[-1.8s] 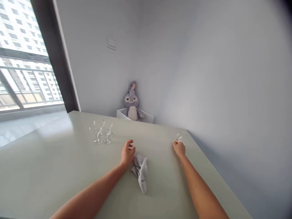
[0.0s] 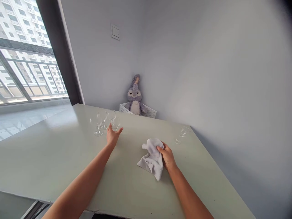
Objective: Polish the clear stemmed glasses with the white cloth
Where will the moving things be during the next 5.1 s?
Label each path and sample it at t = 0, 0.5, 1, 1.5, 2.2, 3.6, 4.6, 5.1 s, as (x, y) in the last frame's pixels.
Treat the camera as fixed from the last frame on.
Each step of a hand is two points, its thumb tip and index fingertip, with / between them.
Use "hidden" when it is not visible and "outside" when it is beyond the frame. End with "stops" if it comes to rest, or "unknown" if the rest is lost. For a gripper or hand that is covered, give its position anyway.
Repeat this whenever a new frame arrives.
white cloth: (153, 158) (166, 143) (146, 159) (149, 157) (154, 154) (159, 143) (146, 147) (137, 152)
clear stemmed glass: (115, 125) (137, 137) (143, 148) (143, 156) (151, 145) (153, 142) (141, 144) (128, 131)
left hand: (122, 128)/(113, 123) (139, 140)/(135, 131) (143, 149)/(148, 142) (148, 161)/(149, 156) (147, 149)/(146, 144) (150, 147)/(153, 138) unknown
right hand: (158, 146)/(158, 142) (170, 140)/(166, 141) (144, 154)/(142, 153) unknown

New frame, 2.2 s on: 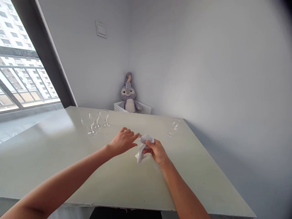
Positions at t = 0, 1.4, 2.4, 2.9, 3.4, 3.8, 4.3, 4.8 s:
white cloth: (144, 147) (150, 137) (138, 142) (130, 148) (129, 155) (135, 160) stops
clear stemmed glass: (141, 139) (144, 136) (132, 139) (119, 128) (124, 129) (137, 141) (166, 127) (166, 127)
left hand: (137, 143)/(138, 138) (142, 141)/(145, 133) unknown
right hand: (145, 142)/(143, 145) (158, 134)/(152, 134) (139, 150)/(134, 145) (135, 153)/(131, 154) (135, 149)/(134, 150) (142, 143)/(141, 144) (163, 131)/(162, 135) (164, 134)/(164, 133)

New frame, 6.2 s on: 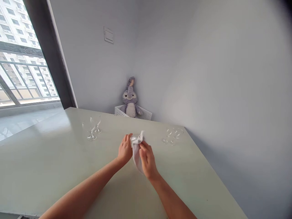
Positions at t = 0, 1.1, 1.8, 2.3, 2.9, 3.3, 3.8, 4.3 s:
white cloth: (138, 150) (144, 159) (143, 160) (154, 147) (147, 152) (143, 148) (134, 163) (136, 157)
clear stemmed glass: (133, 141) (141, 148) (140, 152) (134, 142) (145, 155) (140, 146) (135, 146) (133, 144)
left hand: (134, 143)/(134, 135) (137, 151)/(139, 148) (137, 156)/(137, 157) (132, 147)/(133, 149) (139, 158)/(142, 154) (136, 149)/(139, 140) (139, 147)/(138, 143) (136, 147)/(130, 136)
right hand: (144, 150)/(140, 142) (147, 151)/(144, 152) (143, 163)/(141, 162) (156, 149)/(154, 151) (151, 146)/(147, 149) (150, 146)/(142, 144) (140, 152)/(135, 155) (139, 153)/(136, 155)

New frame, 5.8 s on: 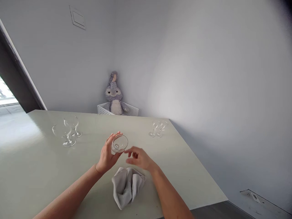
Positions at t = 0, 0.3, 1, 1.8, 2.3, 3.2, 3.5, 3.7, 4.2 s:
white cloth: (127, 186) (127, 186) (127, 186) (121, 184) (130, 156) (125, 160) (127, 163) (128, 165) (131, 166)
clear stemmed glass: (120, 144) (140, 147) (165, 133) stops
clear stemmed glass: (64, 134) (64, 134) (64, 134) (62, 137) (99, 133) (118, 153) (125, 150) (121, 153) (123, 155)
left hand: (123, 149)/(117, 136) (136, 155)/(136, 138) (64, 145)/(52, 144) (74, 134)/(57, 134) (106, 136)/(98, 129) (121, 154)/(124, 144) (121, 152)/(125, 145) (122, 159)/(120, 155) (123, 160)/(123, 153)
right hand: (126, 166)/(123, 156) (131, 152)/(130, 156) (161, 138)/(161, 142) (112, 215)/(119, 199) (139, 140)/(136, 143) (122, 159)/(120, 160) unknown

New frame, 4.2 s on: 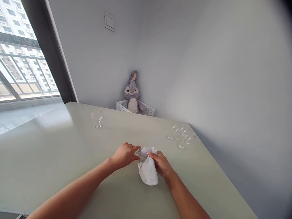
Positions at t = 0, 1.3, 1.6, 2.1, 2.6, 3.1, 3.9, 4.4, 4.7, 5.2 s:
white cloth: (148, 166) (160, 148) (145, 145) (148, 148) (144, 148) (143, 162) (145, 151) (135, 166) (135, 172) (135, 172)
clear stemmed glass: (141, 153) (137, 141) (140, 153) (145, 147) (139, 147) (141, 149) (134, 144) (133, 137) (139, 149) (173, 139)
left hand: (141, 158)/(141, 151) (136, 141)/(138, 146) (140, 156)/(136, 159) (141, 153)/(143, 146) (141, 156)/(144, 147) (141, 151)/(142, 140) (135, 141)/(133, 139) (133, 138)/(127, 130) (142, 155)/(136, 139) (137, 147)/(134, 136)
right hand: (150, 152)/(147, 156) (163, 143)/(161, 144) (144, 159)/(139, 153) (158, 144)/(149, 144) (144, 153)/(142, 142) (147, 151)/(144, 151) (147, 160)/(141, 155) (140, 160)/(137, 159) (145, 154)/(144, 148) (167, 142)/(165, 146)

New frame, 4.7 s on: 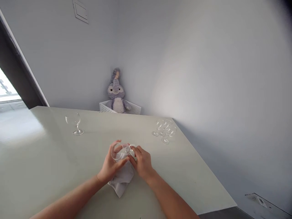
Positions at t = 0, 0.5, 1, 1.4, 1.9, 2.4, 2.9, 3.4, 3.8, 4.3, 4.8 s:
white cloth: (122, 178) (122, 178) (122, 178) (122, 178) (117, 179) (132, 144) (113, 148) (128, 152) (127, 157) (130, 157) (132, 157)
clear stemmed glass: (123, 151) (157, 135) stops
clear stemmed glass: (75, 124) (75, 124) (75, 124) (70, 127) (72, 127) (92, 129) (110, 137) (123, 147) (121, 150) (122, 151) (123, 151)
left hand: (127, 156)/(120, 141) (123, 149)/(119, 137) (108, 140)/(104, 136) (81, 133)/(68, 132) (83, 130)/(68, 126) (95, 131)/(91, 125) (114, 142)/(113, 131) (125, 155)/(127, 142) (125, 156)/(126, 143) (125, 157)/(125, 147) (124, 155)/(122, 154)
right hand: (131, 154)/(129, 149) (152, 138)/(152, 143) (158, 139)/(159, 140) (146, 154)/(148, 159) (116, 186)/(114, 176) (132, 130)/(132, 134) (118, 146)/(115, 139) (126, 153)/(125, 156) (127, 155)/(127, 154) (128, 155)/(127, 153) (129, 155)/(128, 152)

